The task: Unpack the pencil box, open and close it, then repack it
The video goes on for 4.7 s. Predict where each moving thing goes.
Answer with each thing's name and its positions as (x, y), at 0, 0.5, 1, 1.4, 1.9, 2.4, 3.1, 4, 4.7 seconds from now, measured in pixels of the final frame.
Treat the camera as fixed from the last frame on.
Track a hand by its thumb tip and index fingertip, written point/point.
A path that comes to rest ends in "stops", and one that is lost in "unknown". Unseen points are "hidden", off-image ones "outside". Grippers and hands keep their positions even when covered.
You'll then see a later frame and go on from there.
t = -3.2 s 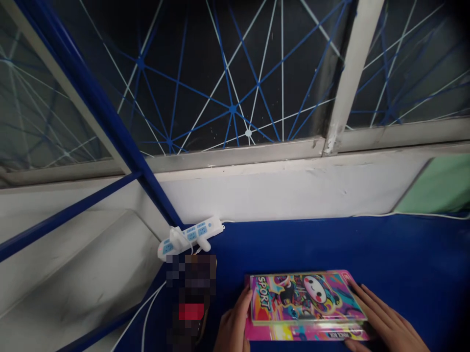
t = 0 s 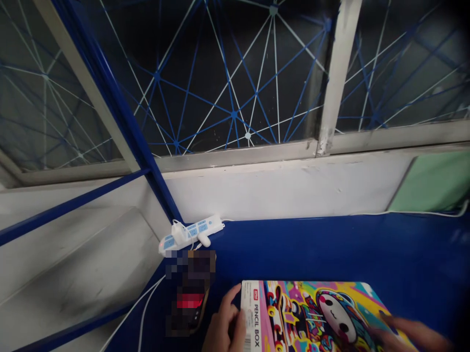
colorful cartoon pencil box: hidden hidden (290, 313) (278, 292) (272, 291) (274, 289) (276, 277) (272, 259) (274, 258)
printed cardboard backing card: (319, 321) (331, 325) (340, 306) (346, 294) (346, 293) (354, 292) (379, 275) (364, 256) (381, 245)
clear plastic packaging tray: hidden (245, 319) (282, 315) (267, 294) (269, 294) (272, 291) (276, 280) (272, 261) (276, 259)
left hand: (241, 308)/(239, 288) (244, 308)/(241, 288) (241, 310)/(238, 285) (278, 328)/(273, 292) (278, 328)/(275, 295) (282, 331)/(286, 294) (286, 294)/(281, 281) (287, 287)/(274, 252) (285, 283)/(276, 251)

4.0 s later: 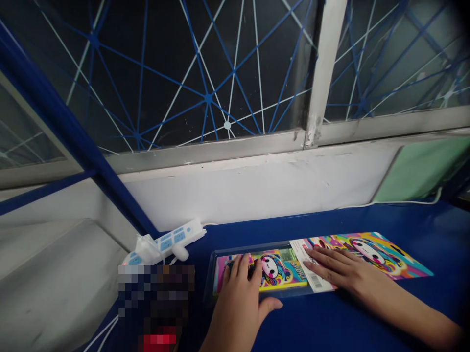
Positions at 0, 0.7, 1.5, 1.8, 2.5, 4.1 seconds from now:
printed cardboard backing card: (358, 260) (376, 246) (360, 328) (336, 329) (285, 332) (285, 332)
clear plastic packaging tray: (260, 273) (263, 272) (269, 272) (272, 271) (264, 268) (260, 270)
left hand: (278, 304)/(261, 262) (275, 301)/(263, 261) (244, 267)/(256, 257) (232, 266)/(247, 254) (255, 275)/(254, 257) (266, 284)/(252, 248)
right hand: (332, 276)/(308, 264) (347, 266)/(323, 254) outside/(294, 341) unknown

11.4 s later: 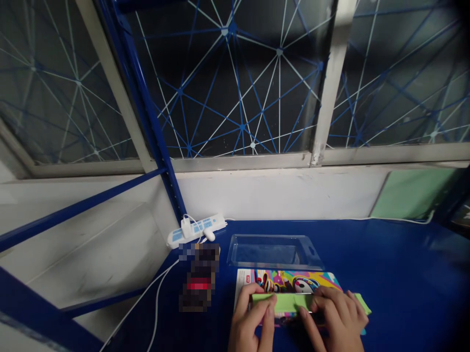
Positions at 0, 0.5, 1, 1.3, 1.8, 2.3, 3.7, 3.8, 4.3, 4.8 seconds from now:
colorful cartoon pencil box: (307, 304) (307, 303) (305, 303) (304, 308) (304, 312) (299, 311) (290, 292) (286, 281) (271, 246) (271, 248)
left hand: (269, 309)/(279, 303) (268, 308)/(277, 302) (268, 310)/(277, 299) (273, 303)/(267, 279) (267, 327)/(256, 278) (259, 302)/(253, 271) (252, 304)/(237, 266) (247, 291)/(235, 259) (248, 256)/(237, 235) (245, 260)/(236, 244)
right hand: (304, 310)/(313, 311) (306, 305)/(313, 309) (310, 308)/(310, 308) (327, 316)/(328, 306) (352, 345)/(351, 283) outside/(347, 282) (325, 326)/(339, 275) (318, 307)/(329, 263) (292, 260)/(297, 233) (293, 263)/(297, 236)

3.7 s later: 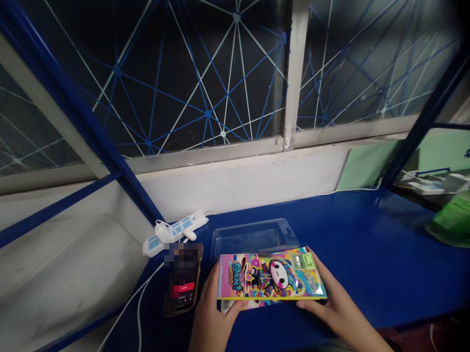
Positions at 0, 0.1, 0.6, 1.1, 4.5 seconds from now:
colorful cartoon pencil box: (269, 277) (266, 268) (251, 237) (252, 238) (251, 251)
printed cardboard backing card: (264, 303) (264, 303) (264, 303) (264, 303) (314, 224)
clear plastic packaging tray: (254, 240) (254, 240) (254, 240) (252, 240) (253, 253)
left hand: (236, 296)/(219, 264) (231, 285)/(215, 258) (229, 251)/(216, 233) (227, 254)/(218, 240) (264, 277)/(266, 244)
right hand: (300, 298)/(310, 251) (294, 283)/(302, 243) (271, 245)/(274, 219) (272, 247)/(275, 221) (310, 222)/(320, 230)

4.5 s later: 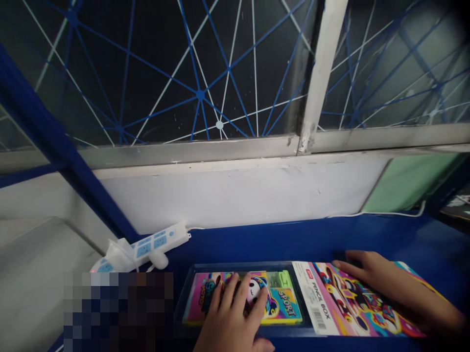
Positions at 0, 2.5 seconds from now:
printed cardboard backing card: (371, 299) (276, 307)
right hand: (333, 261)/(348, 273) (279, 277)/(276, 258)

